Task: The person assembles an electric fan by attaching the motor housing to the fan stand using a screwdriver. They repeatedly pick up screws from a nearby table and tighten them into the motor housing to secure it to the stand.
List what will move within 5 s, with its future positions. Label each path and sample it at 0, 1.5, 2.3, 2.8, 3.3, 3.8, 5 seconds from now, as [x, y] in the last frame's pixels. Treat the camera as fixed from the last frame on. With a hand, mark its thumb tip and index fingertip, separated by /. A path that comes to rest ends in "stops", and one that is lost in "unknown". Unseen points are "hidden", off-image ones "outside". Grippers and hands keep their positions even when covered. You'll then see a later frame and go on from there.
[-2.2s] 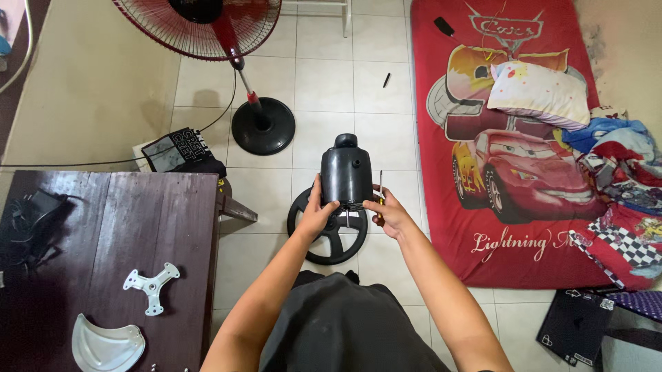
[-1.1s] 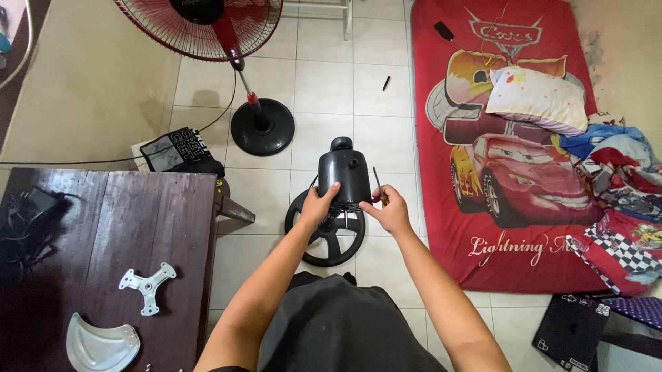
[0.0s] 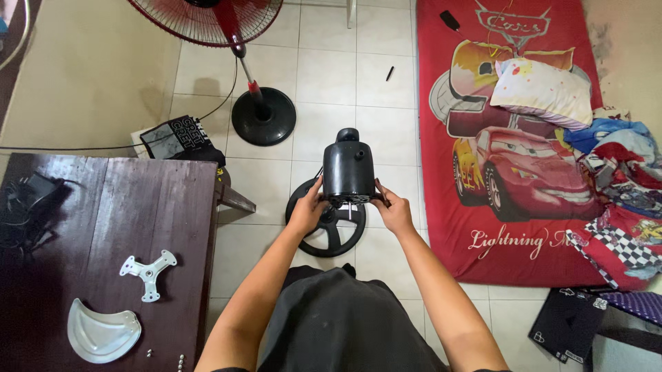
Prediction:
screwdriver with yellow and black handle: [384, 196] [380, 202] [171, 313] [104, 354] [95, 366] [117, 354] [330, 309]
small silver screw: hidden hidden hidden outside hidden hidden [320, 284]
left hand: [325, 205]/[320, 177] [280, 239]/[276, 227] outside/[122, 368] outside outside outside [312, 279]/[315, 277]
right hand: [373, 200]/[376, 182] [369, 200]/[369, 204] [167, 321]/[170, 315] [107, 362]/[112, 353] [100, 368]/[94, 364] [118, 363]/[118, 358] [333, 319]/[326, 312]

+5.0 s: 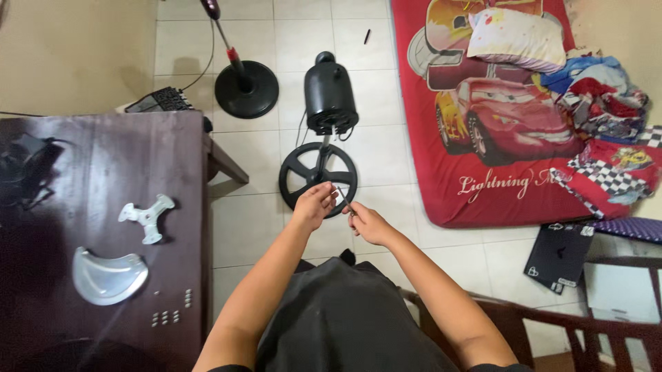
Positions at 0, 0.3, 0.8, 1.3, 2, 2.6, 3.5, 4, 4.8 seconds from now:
screwdriver with yellow and black handle: [349, 209] [369, 209] [362, 190] [345, 164] [344, 151] [345, 149] [349, 149] [348, 157] [350, 162]
small silver screw: [336, 188] [354, 183] [349, 170] [339, 153] [342, 140] hidden hidden hidden hidden
left hand: [328, 187]/[330, 186] [343, 175]/[347, 175] [338, 161]/[344, 162] [334, 150]/[336, 153] [338, 137]/[340, 140] [339, 135]/[340, 135] [333, 138]/[338, 138] stops
right hand: [353, 217]/[345, 213] [365, 211]/[360, 200] [356, 191]/[356, 178] [338, 169]/[343, 160] [338, 152]/[343, 147] [339, 149]/[349, 147] [347, 148]/[348, 150] [344, 154]/[347, 158] [350, 159]/[349, 167]

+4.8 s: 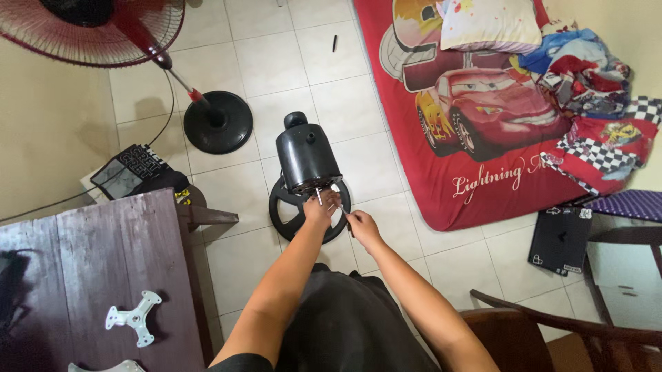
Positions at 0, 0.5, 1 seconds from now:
screwdriver with yellow and black handle: [348, 217] [358, 207] [370, 182]
left hand: [328, 191]/[329, 191] [310, 221]/[309, 220] [295, 215]/[288, 209]
right hand: [347, 214]/[347, 222] [352, 210]/[356, 219] [353, 194]/[354, 181]

